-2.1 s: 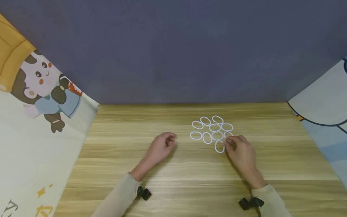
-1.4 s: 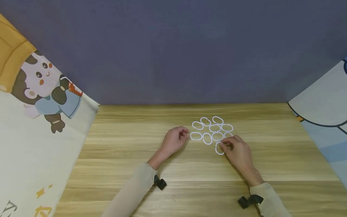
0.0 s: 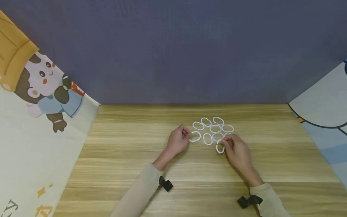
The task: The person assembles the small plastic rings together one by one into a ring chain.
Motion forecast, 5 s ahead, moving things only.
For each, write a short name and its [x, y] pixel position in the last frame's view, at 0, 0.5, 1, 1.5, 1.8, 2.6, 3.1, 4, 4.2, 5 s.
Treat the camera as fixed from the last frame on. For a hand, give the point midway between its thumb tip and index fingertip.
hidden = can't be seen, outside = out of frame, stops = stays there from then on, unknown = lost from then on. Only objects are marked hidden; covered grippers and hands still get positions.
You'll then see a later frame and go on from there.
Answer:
white plastic ring: [195, 137] [195, 136] [200, 140] [202, 141] [204, 146] [202, 148] [206, 148] [206, 147] [207, 147] [200, 145]
white plastic ring: [220, 147] [218, 144] [213, 147] [210, 149] [209, 150] [210, 142] [208, 141] [206, 140] [206, 139] [199, 138]
left hand: [192, 135] [193, 134] [198, 138] [200, 141] [201, 145] [201, 151] [200, 152] [200, 141] [201, 141] [194, 140]
right hand: [226, 142] [223, 139] [219, 142] [214, 145] [214, 146] [218, 142] [217, 143] [214, 143] [214, 142] [218, 141]

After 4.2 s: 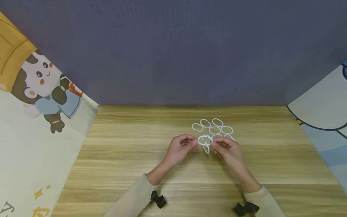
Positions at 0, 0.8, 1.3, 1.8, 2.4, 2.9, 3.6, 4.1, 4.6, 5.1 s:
white plastic ring: [206, 148] [198, 147] [191, 140] [187, 139] [188, 141] [189, 139] [189, 139] [194, 139] [193, 144] [195, 145]
white plastic ring: [205, 141] [197, 140] [190, 134] [186, 133] [186, 134] [186, 133] [188, 133] [192, 133] [192, 137] [193, 138]
white plastic ring: [229, 139] [229, 139] [229, 139] [229, 139] [231, 134] [234, 133] [233, 127] [221, 122] [208, 129] [200, 134]
left hand: [199, 143] [193, 142] [186, 137] [181, 136] [182, 136] [182, 136] [183, 136] [187, 136] [187, 139] [188, 141]
right hand: [213, 144] [217, 143] [230, 134] [238, 133] [236, 135] [238, 134] [237, 127] [226, 127] [214, 134] [207, 139]

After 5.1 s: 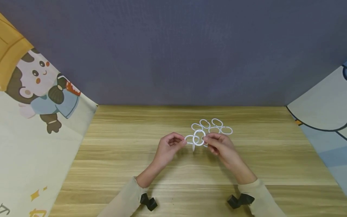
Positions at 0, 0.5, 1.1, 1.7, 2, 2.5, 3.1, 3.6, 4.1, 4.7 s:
white plastic ring: [194, 146] [191, 147] [192, 148] [194, 145] [192, 146] [190, 149] [190, 148] [185, 144] [183, 144] [178, 144]
white plastic ring: [192, 140] [191, 141] [193, 144] [193, 140] [196, 140] [196, 143] [191, 145] [183, 139] [180, 139] [179, 139]
white plastic ring: [199, 137] [198, 140] [198, 141] [203, 133] [204, 131] [199, 134] [193, 137] [186, 132] [184, 132] [183, 132]
left hand: [187, 142] [186, 142] [188, 144] [189, 144] [191, 145] [190, 142] [187, 141] [180, 134] [178, 133] [177, 133]
right hand: [206, 140] [205, 143] [205, 144] [209, 138] [210, 135] [205, 139] [201, 142] [219, 131] [224, 132] [224, 137]

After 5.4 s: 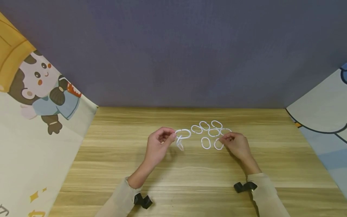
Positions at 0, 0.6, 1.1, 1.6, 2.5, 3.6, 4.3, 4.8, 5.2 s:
white plastic ring: [181, 146] [181, 148] [183, 150] [189, 157] [192, 160] [190, 158] [194, 155] [196, 155] [189, 156]
white plastic ring: [179, 140] [180, 142] [182, 145] [188, 152] [192, 156] [190, 152] [194, 151] [198, 151] [190, 154]
white plastic ring: [183, 134] [184, 134] [187, 139] [192, 145] [197, 151] [194, 146] [195, 145] [200, 145] [193, 149]
white plastic ring: [219, 144] [222, 135] [219, 137] [211, 145] [203, 150] [203, 140] [204, 138] [202, 138] [197, 142]
left hand: [177, 135] [178, 135] [181, 139] [187, 145] [193, 151] [189, 147] [192, 151] [191, 148] [187, 145]
right hand: [224, 141] [227, 132] [224, 132] [215, 139] [207, 144] [209, 136] [212, 137] [211, 139] [206, 146]

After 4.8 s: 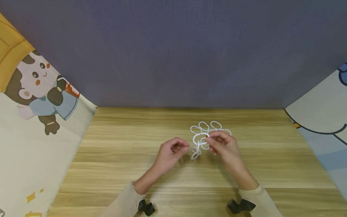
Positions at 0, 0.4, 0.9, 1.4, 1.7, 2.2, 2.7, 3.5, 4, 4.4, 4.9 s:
white plastic ring: [195, 156] [187, 157] [187, 161] [186, 161] [177, 155] [183, 158] [183, 160] [186, 161] stops
white plastic ring: [197, 152] [188, 155] [189, 159] [185, 156] [180, 152] [181, 152] [182, 156] [183, 158] stops
white plastic ring: [198, 146] [191, 149] [189, 154] [186, 150] [181, 146] [181, 145] [184, 148] [184, 154] stops
white plastic ring: [201, 139] [196, 143] [193, 146] [189, 144] [185, 139] [184, 138] [186, 141] [188, 148] stops
white plastic ring: [205, 143] [205, 143] [205, 143] [205, 143] [205, 143] [205, 143] [205, 143] [205, 143] [205, 151] stops
left hand: [190, 149] [186, 145] [187, 146] [183, 144] [180, 140] [179, 139] [182, 142] [183, 148] stops
right hand: [209, 140] [204, 147] [201, 150] [205, 146] [210, 141] [212, 139] [213, 140] [209, 145] stops

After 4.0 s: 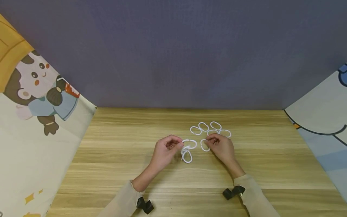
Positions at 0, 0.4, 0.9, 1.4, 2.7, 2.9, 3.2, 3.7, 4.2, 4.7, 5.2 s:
white plastic ring: [184, 154] [183, 156] [183, 156] [183, 156] [185, 159] [186, 159] [191, 159] stops
white plastic ring: [185, 150] [185, 152] [184, 151] [184, 151] [186, 156] [187, 156] [186, 157] [186, 157] stops
white plastic ring: [189, 144] [189, 146] [188, 145] [187, 145] [192, 150] [192, 150] [192, 151] [192, 151] [193, 151] [192, 149] [192, 148]
white plastic ring: [205, 145] [206, 149] [206, 148] [206, 145] [199, 148] [198, 149] [198, 150] [197, 150] [201, 145] [200, 142] [198, 140]
left hand: [184, 144] [184, 146] [183, 146] [183, 146] [188, 151] stops

